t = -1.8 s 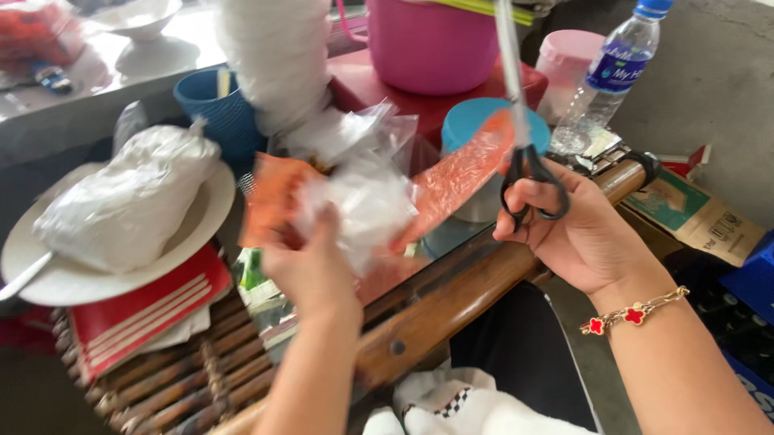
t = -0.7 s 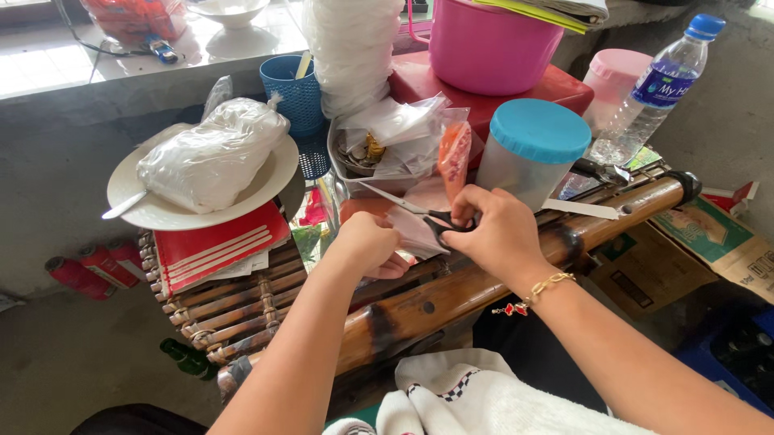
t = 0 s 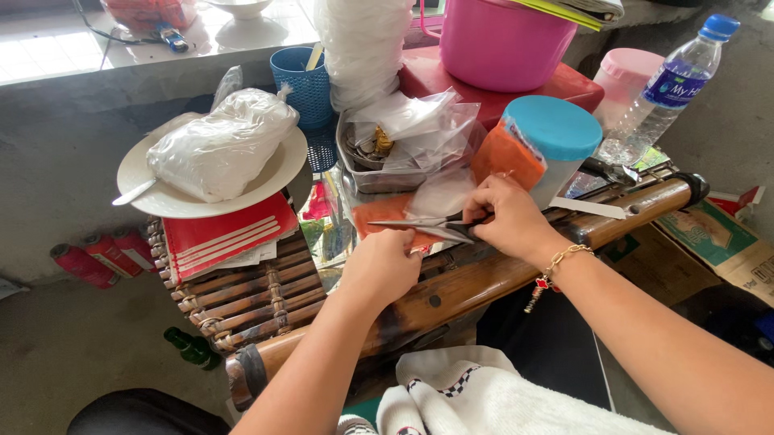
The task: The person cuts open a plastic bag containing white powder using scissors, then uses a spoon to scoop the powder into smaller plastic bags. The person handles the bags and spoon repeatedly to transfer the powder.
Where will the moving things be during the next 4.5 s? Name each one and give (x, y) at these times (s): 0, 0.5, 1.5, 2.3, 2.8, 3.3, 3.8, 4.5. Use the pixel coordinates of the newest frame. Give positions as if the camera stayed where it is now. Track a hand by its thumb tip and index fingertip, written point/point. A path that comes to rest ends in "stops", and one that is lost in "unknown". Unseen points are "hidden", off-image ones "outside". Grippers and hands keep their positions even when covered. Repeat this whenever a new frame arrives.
black-handled scissors: (435, 226) (453, 225) (442, 236) stops
white plate: (213, 167) (218, 168) (268, 240) (313, 268) (319, 273) stops
large bag of white powder: (225, 145) (232, 145) (287, 205) (343, 236) (355, 235) (349, 245) (350, 248) (366, 252)
small bag of white powder: (203, 112) (203, 115) (250, 166) (288, 191) (318, 173) (306, 192) (227, 195) (218, 198)
metal spoon: (138, 191) (148, 191) (191, 256) (246, 295) (250, 305) (254, 314) (254, 314) hidden
red pouch with white stripes: (230, 233) (230, 233) (230, 233) (222, 204) (211, 216) stops
left hand: (416, 250)/(412, 238) (236, 198)/(256, 202) (288, 280)/(325, 297) (179, 258)/(178, 249) (315, 201)/(303, 187) (307, 212)/(293, 182) (228, 186)/(216, 181) (416, 203)/(353, 157)
right hand: (477, 228)/(473, 220) (491, 222)/(487, 225) (368, 217)/(360, 209) (420, 246)/(408, 239) (430, 165)/(432, 172) (376, 179)/(400, 190) (401, 163)/(399, 189) (410, 155)/(404, 162)

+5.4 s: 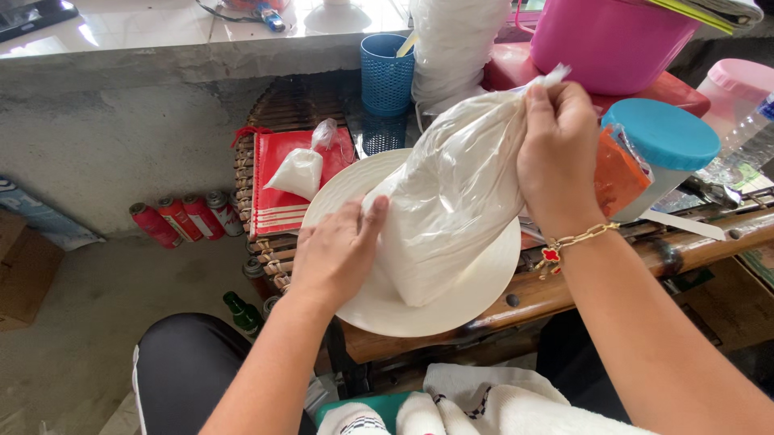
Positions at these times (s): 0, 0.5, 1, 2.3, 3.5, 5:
white plate: (411, 244) (411, 244) (411, 244) (407, 252) (300, 164) (412, 250)
large bag of white powder: (450, 193) (467, 160) (459, 185) (505, 165) (543, 154) (452, 187)
metal spoon: hidden (370, 232) (342, 239) (328, 212) hidden hidden
left hand: (375, 203)/(367, 218) (356, 269)/(378, 244) (328, 262)/(331, 204) (326, 231)/(312, 197) (217, 104)/(211, 123) (462, 64)/(415, 56)
right hand: (537, 86)/(527, 97) (542, 38)/(540, 57) (538, 85)/(537, 98) (570, 57)/(578, 93) (618, 38)/(619, 52) (482, 69)/(467, 86)

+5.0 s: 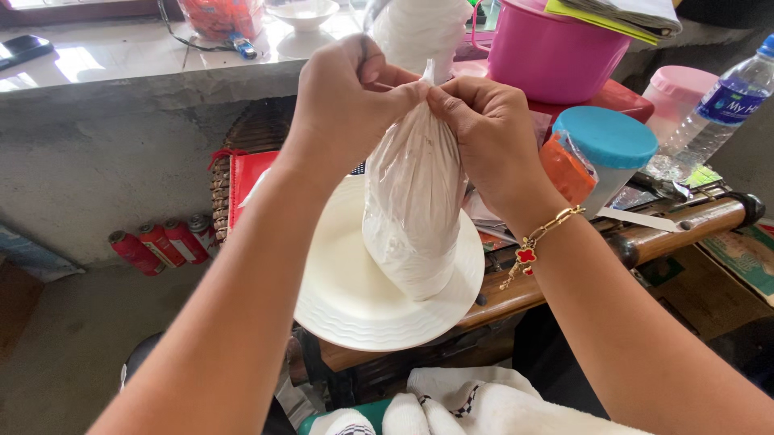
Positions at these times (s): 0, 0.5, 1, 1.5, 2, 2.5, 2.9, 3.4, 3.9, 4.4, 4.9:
large bag of white powder: (414, 199) (415, 201) (417, 208) (413, 204) (418, 211) stops
metal spoon: hidden (392, 5) (412, 26) (378, 23) (466, 41) (402, 25) (416, 16) (451, 16) (410, 28) (386, 34) (420, 41)
left hand: (415, 89)/(372, 84) (425, 94)/(385, 74) (437, 113)/(396, 92) (419, 104)/(387, 87) (443, 131)/(435, 83) (427, 123)/(402, 94) (425, 129)/(399, 88) (441, 135)/(428, 77) (429, 127)/(402, 96) (425, 113)/(386, 93) (425, 128)/(401, 89)
right hand: (432, 92)/(422, 108) (438, 91)/(440, 71) (436, 95)/(447, 94) (438, 94)/(438, 89) (427, 103)/(420, 96) (440, 112)/(436, 115) (438, 106)/(440, 106) (438, 102)/(443, 104) (424, 106)/(422, 107) (435, 113)/(441, 109) (434, 111)/(439, 116)

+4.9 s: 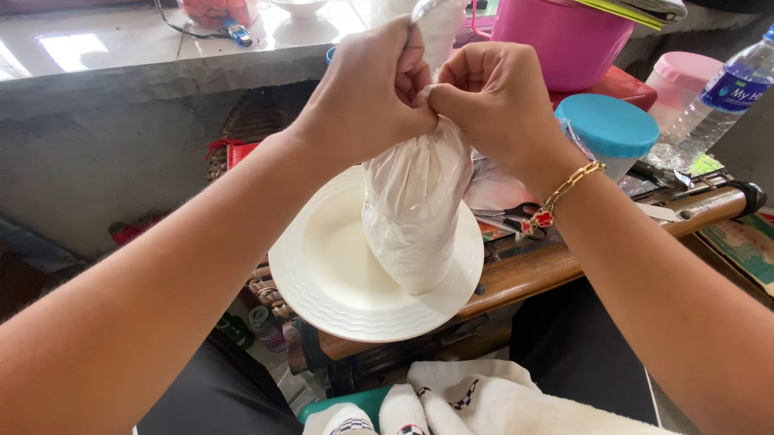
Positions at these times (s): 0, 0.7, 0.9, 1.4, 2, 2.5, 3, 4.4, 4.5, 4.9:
black-handled scissors: (502, 216) (502, 216) (508, 218) (510, 219) (554, 184) (542, 132) (521, 141) (493, 159) (482, 169) (474, 174)
large bag of white powder: (415, 203) (420, 197) (422, 198) (418, 194) (418, 194) (430, 197) (421, 197) (415, 206) stops
metal spoon: (420, 18) (405, 21) (395, 26) (338, 256) (348, 266) stops
left hand: (425, 113)/(400, 71) (431, 104)/(399, 91) (435, 90)/(396, 92) (353, 231)/(359, 243) (344, 188)/(336, 175) (439, 96)/(428, 64) (434, 108)/(429, 77) (427, 123)/(427, 96) (430, 121)/(425, 94) (439, 122)/(435, 95)
right hand: (434, 94)/(439, 100) (525, 164)/(521, 155) (523, 229)/(519, 208) (531, 233)/(536, 213) (615, 180)/(607, 198) (624, 153)/(598, 170) (614, 156)/(606, 173) (534, 171)/(529, 191) (517, 188)/(509, 206) (497, 199)/(491, 207)

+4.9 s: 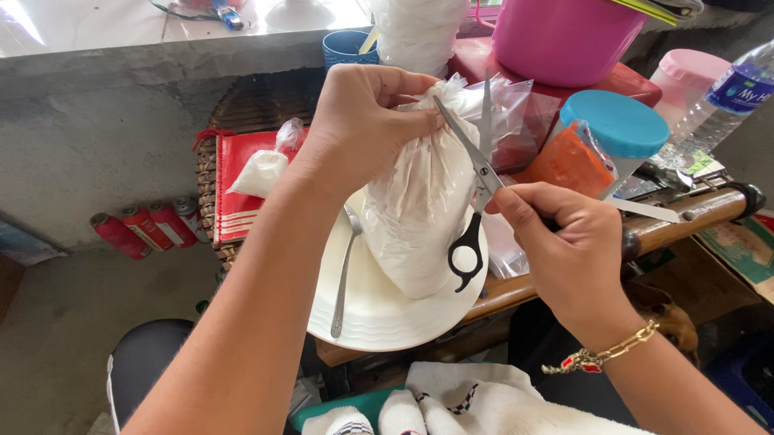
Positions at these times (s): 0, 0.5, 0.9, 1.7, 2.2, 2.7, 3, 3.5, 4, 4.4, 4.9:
black-handled scissors: (484, 170) (473, 150) (447, 159) (423, 157) (404, 162) (404, 156) (401, 154) (394, 153) (510, 128) (537, 219) (524, 225)
large bag of white powder: (418, 202) (416, 202) (416, 202) (427, 193) (427, 195) (426, 195) (426, 198) (421, 198) (380, 160) (380, 160) (426, 193)
left hand: (443, 115)/(439, 87) (431, 90)/(384, 71) (460, 124)/(462, 176) (443, 147)/(434, 180) (422, 141)/(403, 157) (425, 138)/(410, 154) (422, 140)/(401, 154) (419, 142)/(401, 151) outside (370, 17)/(383, 3) (437, 87)/(439, 66)
right hand: (502, 196)/(495, 204) (528, 161)/(515, 175) (505, 194)/(465, 184) (432, 83)/(425, 75) (428, 85)/(430, 80) (445, 78)/(436, 74) (444, 79)/(426, 79) (442, 82)/(422, 87) (509, 186)/(490, 150) (547, 243)/(556, 222) (471, 81)/(464, 75)

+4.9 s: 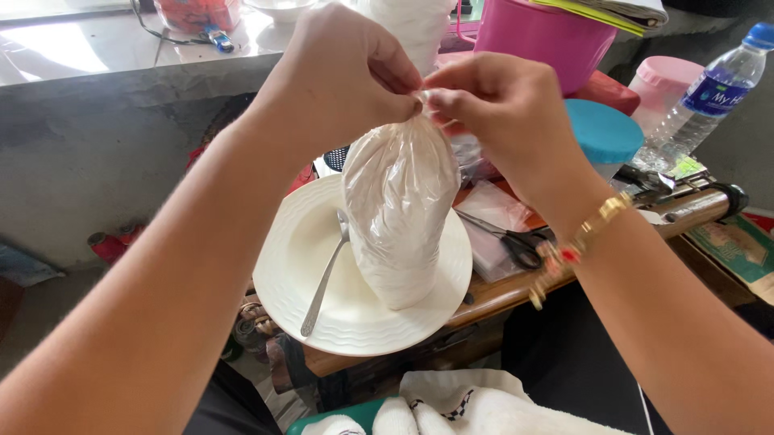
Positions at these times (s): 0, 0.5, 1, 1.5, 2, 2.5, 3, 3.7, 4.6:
large bag of white powder: (399, 208) (398, 214) (401, 221) (399, 226) (405, 220) (409, 212) (401, 213) stops
left hand: (409, 106)/(409, 86) (410, 126)/(404, 109) (395, 132)/(398, 105) (412, 145)/(403, 114) (410, 119)/(404, 102) (409, 129)/(404, 107) (408, 115)/(412, 101) (404, 116)/(392, 107) (416, 127)/(411, 109)
right hand: (441, 99)/(435, 93) (428, 99)/(429, 105) (416, 99)/(427, 111) (408, 112)/(419, 122) (422, 104)/(415, 115) (418, 102)/(428, 109) (402, 92)/(407, 99) (419, 103)/(426, 107) (429, 105)/(436, 103)

